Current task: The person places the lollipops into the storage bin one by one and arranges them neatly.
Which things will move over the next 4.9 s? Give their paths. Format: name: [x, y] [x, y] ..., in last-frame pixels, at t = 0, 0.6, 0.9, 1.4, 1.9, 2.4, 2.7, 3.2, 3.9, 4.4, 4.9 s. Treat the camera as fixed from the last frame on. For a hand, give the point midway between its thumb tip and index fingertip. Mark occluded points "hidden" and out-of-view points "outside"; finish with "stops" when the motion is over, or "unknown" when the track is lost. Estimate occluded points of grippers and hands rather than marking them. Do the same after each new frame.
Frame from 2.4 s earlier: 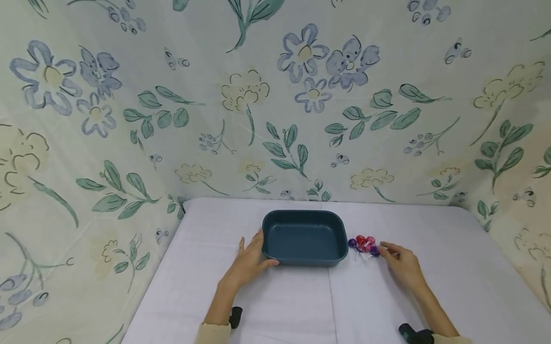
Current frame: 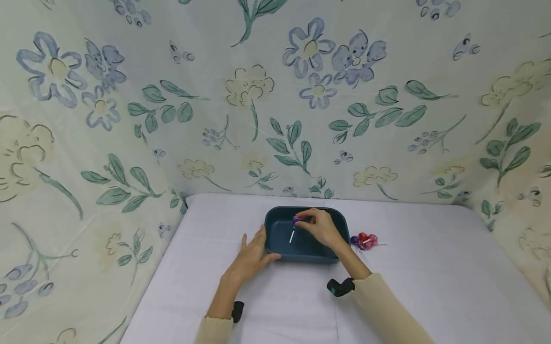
purple lollipop: [295, 222] [276, 231] stops
pink lollipop: [373, 238] [373, 238] [373, 238] [373, 238] [373, 238] [373, 238] [373, 238] [373, 238] [370, 237] [370, 229] [348, 218]
right hand: [301, 222] [279, 231] [277, 232] [276, 232] [277, 233] [304, 217] [353, 213] [382, 234] [378, 238] [377, 228] [355, 217]

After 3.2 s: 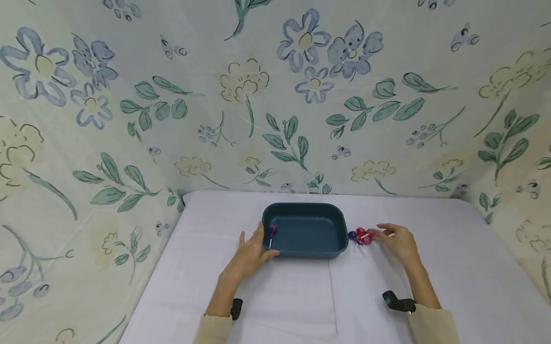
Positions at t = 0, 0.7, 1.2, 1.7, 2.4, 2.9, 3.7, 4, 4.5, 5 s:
pink lollipop: [371, 233] [368, 233] [368, 225] [345, 214] [295, 221] [281, 231] stops
right hand: [380, 229] [376, 234] [375, 224] [352, 213] [301, 219] [284, 229] [283, 232] [283, 232] [303, 220] [351, 216]

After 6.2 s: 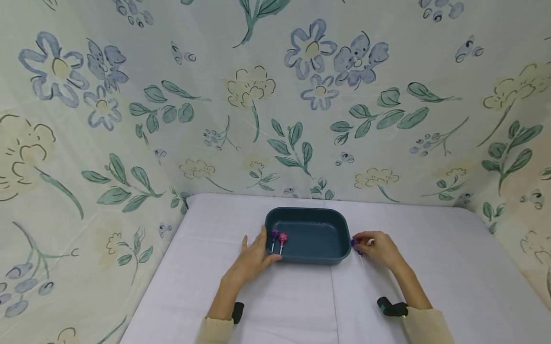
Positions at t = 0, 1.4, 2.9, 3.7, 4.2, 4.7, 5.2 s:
purple lollipop: [356, 243] [335, 222] [293, 239] stops
right hand: [360, 244] [340, 223] [296, 238] [295, 239] [296, 240] [294, 240] [306, 227]

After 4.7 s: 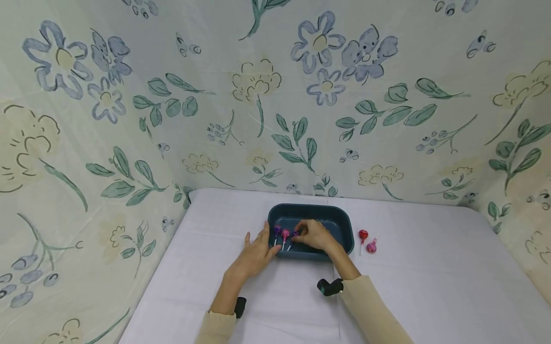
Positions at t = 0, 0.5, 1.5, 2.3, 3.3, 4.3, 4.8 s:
red lollipop: [363, 235] [363, 235] [362, 236] [362, 220] [315, 229] [303, 236] [303, 236]
right hand: [297, 237] [309, 223] [368, 234] [369, 220] [318, 230] [308, 236] [308, 236]

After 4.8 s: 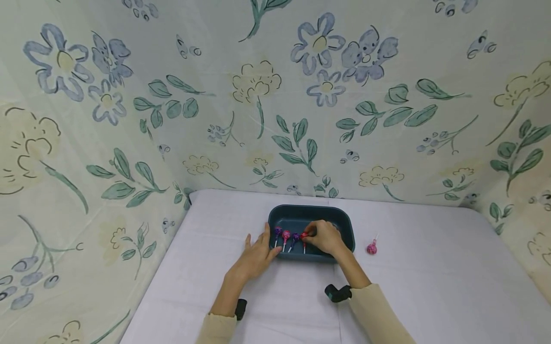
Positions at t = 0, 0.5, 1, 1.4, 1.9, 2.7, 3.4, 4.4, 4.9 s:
pink lollipop: [372, 248] [372, 248] [372, 248] [372, 248] [372, 250] [373, 253] [372, 253] [325, 226] [315, 235]
right hand: [309, 237] [310, 237] [329, 227] [369, 233] [375, 250] [376, 249] [375, 252] [329, 226] [320, 235]

